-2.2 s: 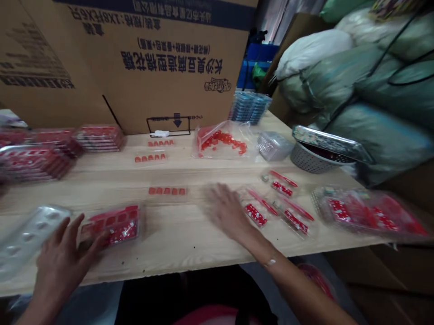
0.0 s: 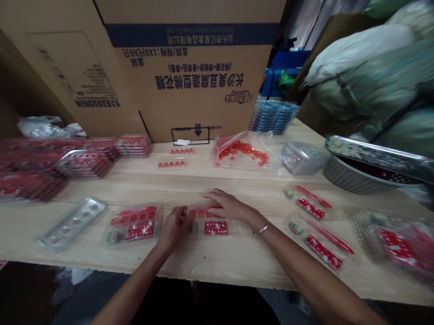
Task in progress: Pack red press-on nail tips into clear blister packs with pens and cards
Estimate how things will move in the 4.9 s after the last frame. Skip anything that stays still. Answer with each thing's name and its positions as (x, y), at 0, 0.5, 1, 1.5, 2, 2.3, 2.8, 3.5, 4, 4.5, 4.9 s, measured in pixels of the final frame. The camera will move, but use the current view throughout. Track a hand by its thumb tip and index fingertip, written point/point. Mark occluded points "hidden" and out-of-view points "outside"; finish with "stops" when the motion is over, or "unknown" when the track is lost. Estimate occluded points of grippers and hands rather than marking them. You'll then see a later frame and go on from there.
stack of filled blister packs: (133, 226) (135, 226) (140, 226) (127, 184) (134, 188) stops
clear tray of red nail tips: (203, 214) (190, 209) (140, 209) hidden hidden hidden hidden hidden hidden hidden hidden
clear tray of red nail tips: (172, 164) (172, 164) (168, 167) (200, 214) (207, 226) (207, 226) (207, 226) (205, 229) (202, 227) (197, 236) (199, 236)
clear tray of red nail tips: (182, 152) (182, 152) (182, 152) (182, 152) (196, 174) (204, 185) (191, 182) (204, 220) (202, 220) (197, 226) (213, 213)
blister pack with pen and card: (210, 224) (193, 221) (140, 220) hidden hidden hidden hidden hidden hidden hidden hidden
blister pack with pen and card: (321, 246) (321, 246) (321, 246) (321, 246) (279, 208) (238, 180) (238, 180) (238, 180) (238, 180) (233, 198) (233, 197)
blister pack with pen and card: (309, 203) (309, 203) (309, 203) (309, 203) (309, 203) (309, 203) (309, 203) (309, 203) (308, 198) (287, 200) (287, 200)
left hand: (191, 212)/(190, 207) (121, 239)/(126, 227) (136, 235)/(130, 211) (164, 170)/(158, 160) (205, 187)/(202, 182) (194, 192)/(199, 185) (186, 187)/(191, 183) (199, 233)/(200, 213) (191, 236)/(190, 207) (181, 250)/(190, 213) (201, 235)/(208, 197)
right hand: (209, 215)/(202, 201) (196, 237)/(183, 204) (153, 179)/(154, 173) (204, 241)/(199, 218) (266, 224)/(262, 207) (217, 195)/(212, 185) (202, 182)/(195, 180) (214, 214)/(209, 213) (288, 199)/(290, 189) (232, 214)/(229, 195) (232, 217)/(226, 198)

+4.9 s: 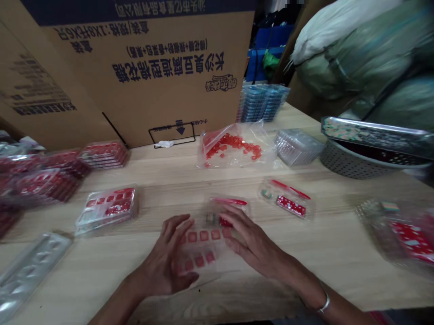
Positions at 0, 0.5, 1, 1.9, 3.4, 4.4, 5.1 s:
stack of filled blister packs: (107, 210) (107, 210) (107, 210) (107, 210) (107, 210) (107, 210) (110, 224)
clear tray of red nail tips: (195, 263) (195, 263) (195, 263) (195, 263) (206, 215) (141, 207) (104, 208)
clear tray of red nail tips: (205, 236) (229, 204) (223, 205) (102, 202) (99, 207) (99, 207) hidden
blister pack with pen and card: (227, 213) (230, 216) (228, 217) (102, 213) (100, 217) (100, 217) hidden
blister pack with pen and card: (287, 200) (287, 200) (287, 200) (287, 200) (213, 221) (157, 213) (115, 216)
left hand: (192, 266)/(195, 220) (219, 234)/(222, 196) (207, 205)/(205, 188) (95, 208)/(80, 205) (191, 226)/(187, 211) (20, 247)/(20, 234) (92, 218)/(87, 207)
right hand: (227, 240)/(219, 215) (240, 215)/(236, 198) (236, 239)/(227, 202) (130, 226)/(121, 195) (214, 214)/(209, 201) (160, 239)/(142, 197) (114, 205)/(123, 193)

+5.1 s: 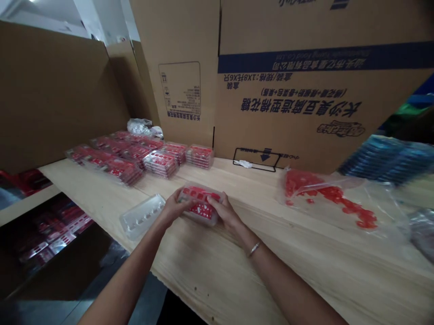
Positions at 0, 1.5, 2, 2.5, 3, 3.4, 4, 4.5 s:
stack of filled blister packs: (199, 209) hidden (196, 169) stops
stack of empty clear trays: (143, 217) hidden hidden (224, 251) (266, 302) (269, 305) (266, 299) (274, 304)
right hand: (208, 196)/(211, 189) outside outside outside outside outside outside outside

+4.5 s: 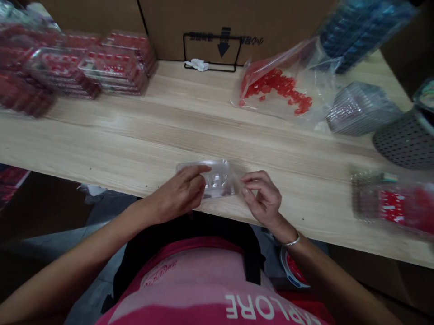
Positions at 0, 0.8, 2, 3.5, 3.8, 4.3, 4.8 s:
stack of empty clear trays: (205, 179) (204, 177) (204, 176) (204, 176) (201, 176) (202, 177) (209, 187)
empty clear tray: (227, 178) (148, 163) stops
empty clear tray: hidden hidden (277, 163) (289, 161) stops
empty clear tray: hidden hidden hidden (251, 137) (249, 129) (251, 125) (251, 125)
empty clear tray: hidden hidden hidden hidden hidden (229, 162) (209, 142)
left hand: (201, 190)/(203, 191) (193, 200)/(189, 188) (208, 199)/(203, 190) (206, 195)/(204, 191) (205, 196)/(204, 191) (207, 197)/(206, 194) (213, 209)/(212, 204)
right hand: (243, 189)/(241, 192) (210, 194)/(213, 196) (274, 178)/(276, 186) (250, 144)/(250, 149) (253, 143)/(250, 141) (238, 158)/(233, 162) (213, 141)/(212, 146)

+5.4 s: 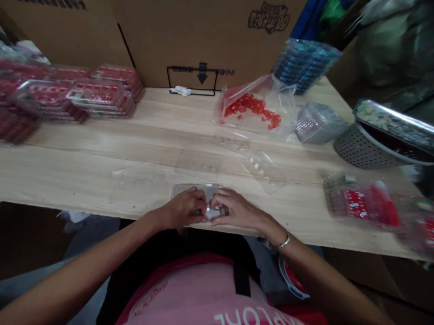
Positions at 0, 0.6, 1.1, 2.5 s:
stack of empty clear trays: (198, 201) (198, 201) (197, 198) (80, 162)
empty clear tray: hidden hidden (205, 195) (235, 198)
left hand: (206, 219)/(202, 218) (205, 220)/(203, 218) (205, 222)/(204, 216) (138, 184)/(140, 162)
right hand: (211, 223)/(212, 210) (211, 223)/(213, 212) (211, 222)/(210, 222) (242, 164)/(240, 167)

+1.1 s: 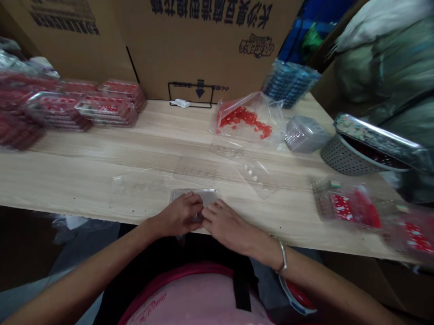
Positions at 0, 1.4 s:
stack of empty clear trays: (194, 203) (86, 167)
empty clear tray: (202, 200) (230, 203)
left hand: (202, 227)/(201, 221) (138, 189)/(141, 168)
right hand: (208, 227)/(207, 227) (237, 171)/(235, 174)

